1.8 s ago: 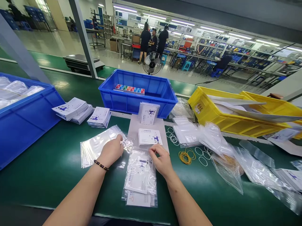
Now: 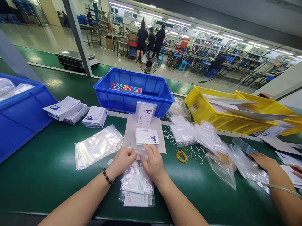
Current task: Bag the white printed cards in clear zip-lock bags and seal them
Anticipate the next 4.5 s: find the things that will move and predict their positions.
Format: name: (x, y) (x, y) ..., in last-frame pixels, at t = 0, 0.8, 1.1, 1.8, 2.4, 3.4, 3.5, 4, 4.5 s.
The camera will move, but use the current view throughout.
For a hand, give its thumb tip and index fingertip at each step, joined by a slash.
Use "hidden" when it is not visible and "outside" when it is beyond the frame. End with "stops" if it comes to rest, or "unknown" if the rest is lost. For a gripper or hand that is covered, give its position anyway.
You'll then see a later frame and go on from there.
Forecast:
stack of bagged cards: (137, 185) (137, 185) (137, 185) (137, 185) (137, 185) (139, 195) (139, 199) outside outside
clear zip-lock bag: (134, 169) (135, 175) (133, 177) (133, 179) (136, 177) hidden hidden hidden hidden
white printed card: (147, 136) (148, 135) (154, 133) (133, 182) (136, 181) hidden hidden hidden hidden
left hand: (138, 153)/(131, 160) (135, 157)/(132, 163) (138, 160)/(135, 164) (141, 153)/(140, 152) (141, 155)/(138, 159) unknown
right hand: (143, 152)/(140, 151) (151, 144)/(151, 139) (162, 136)/(163, 133) (144, 161)/(145, 165) (144, 155)/(146, 158) (137, 168)/(137, 161) (136, 171)/(136, 160) (133, 199)/(133, 177) (149, 196)/(156, 162)

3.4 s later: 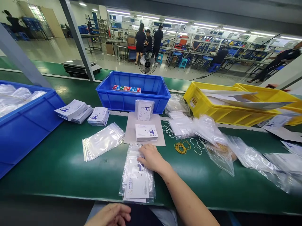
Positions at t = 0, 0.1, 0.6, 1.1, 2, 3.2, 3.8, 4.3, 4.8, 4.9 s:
stack of bagged cards: (138, 176) (137, 178) (133, 208) (135, 200) (148, 167) (154, 137) (146, 108) stops
right hand: (138, 159)/(138, 153) (137, 161)/(137, 152) (135, 184)/(134, 167) (148, 179)/(155, 152) (153, 173)/(166, 151) (151, 142)/(150, 138) (146, 115)/(148, 113) (147, 105)/(148, 102) (158, 108)/(158, 106) (159, 113)/(160, 110)

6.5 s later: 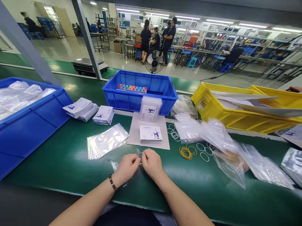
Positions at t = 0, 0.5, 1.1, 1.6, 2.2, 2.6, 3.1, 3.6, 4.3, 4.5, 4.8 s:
clear zip-lock bag: (126, 168) (136, 181) (143, 181) (138, 175) (142, 168) (140, 169) (139, 170) (139, 173) stops
white printed card: (151, 133) (151, 133) (152, 132) (152, 148) (142, 173) (140, 174) stops
clear zip-lock bag: hidden hidden hidden hidden hidden hidden (106, 142) (112, 141) (128, 151) (127, 155) (125, 159)
left hand: (140, 157)/(134, 166) (140, 159)/(140, 161) (145, 160)/(144, 164) (144, 153)/(143, 157) (144, 150)/(140, 153) (145, 150)/(142, 154) (126, 138)/(125, 131) (131, 142)/(131, 146) (142, 145)/(139, 151) (143, 148)/(140, 153) (141, 148)/(136, 153)
right hand: (145, 152)/(143, 159) (146, 163)/(143, 167) (159, 134)/(159, 131) (158, 140)/(157, 138) (147, 155)/(146, 149) (145, 152)/(147, 154) (147, 149)/(146, 149) (143, 146)/(141, 152) (142, 149)/(139, 149) (145, 148)/(144, 154) (144, 146)/(142, 144)

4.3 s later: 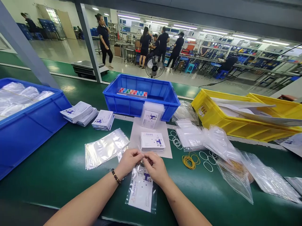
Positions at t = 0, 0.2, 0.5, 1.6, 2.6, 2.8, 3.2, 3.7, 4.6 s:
clear zip-lock bag: (129, 161) (128, 165) (126, 170) (140, 184) (142, 181) (142, 181) (141, 182) (144, 182) (143, 185)
white printed card: (153, 140) (153, 140) (153, 140) (159, 138) (144, 184) (144, 184) (141, 185) stops
left hand: (145, 154)/(141, 160) (145, 157)/(141, 163) (143, 157)/(138, 163) (144, 162)/(144, 167) (146, 158)/(142, 162) (146, 159)/(142, 162) (145, 159)/(143, 162) (138, 149)/(138, 145) (142, 164)/(141, 164)
right hand: (144, 158)/(141, 158) (147, 157)/(145, 163) (146, 155)/(144, 153) (168, 143)/(167, 138) (150, 162)/(148, 158) (150, 159)/(151, 163) (149, 158)/(151, 162) (148, 159)/(148, 161) (142, 157)/(139, 153)

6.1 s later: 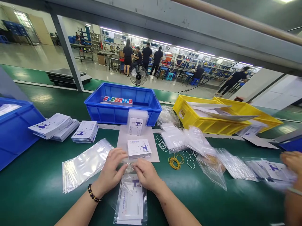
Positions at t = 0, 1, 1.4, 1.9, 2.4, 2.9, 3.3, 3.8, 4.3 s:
clear zip-lock bag: (128, 180) (127, 198) (129, 196) (127, 200) (130, 191) (130, 191) (130, 193) (130, 193) (130, 198)
white printed card: (139, 147) (139, 146) (145, 144) (142, 153) (130, 195) (130, 195) (130, 198) (130, 197) (130, 201)
clear zip-lock bag: hidden hidden hidden hidden hidden hidden hidden (91, 163) (120, 171)
left hand: (127, 163)/(129, 163) (131, 169)/(131, 154) (131, 170)/(133, 168) (133, 175)/(133, 180) (133, 169)/(135, 174) (132, 167)/(129, 171) (133, 169)/(131, 174) (106, 157)/(109, 153) (131, 171)/(132, 177)
right hand: (135, 167)/(131, 171) (148, 150)/(149, 143) (154, 148)/(154, 142) (151, 149)/(152, 144) (139, 171)/(136, 172) (137, 170)/(136, 168) (134, 169)/(135, 174) (137, 164)/(136, 164) (133, 165)/(129, 160)

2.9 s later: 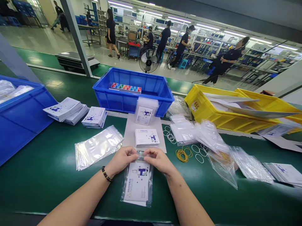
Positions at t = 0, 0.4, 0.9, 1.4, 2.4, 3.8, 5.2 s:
clear zip-lock bag: (137, 177) (137, 179) (137, 178) (137, 183) (137, 183) (137, 183) hidden
clear zip-lock bag: hidden hidden (100, 147) (127, 157) (132, 171) (135, 177) (134, 179)
white printed card: (147, 137) (147, 137) (147, 137) (147, 137) (147, 137) (147, 143) (131, 184)
left hand: (140, 155)/(136, 158) (141, 157)/(138, 161) (114, 143)/(117, 140) (138, 158)/(139, 164) (138, 154)/(131, 160) (138, 158)/(139, 162) (139, 155)/(137, 160)
right hand: (144, 158)/(143, 157) (141, 157)/(142, 162) (145, 153)/(143, 153) (140, 153)/(136, 148) (143, 149)/(140, 149) (161, 139)/(161, 136) (141, 158)/(142, 162)

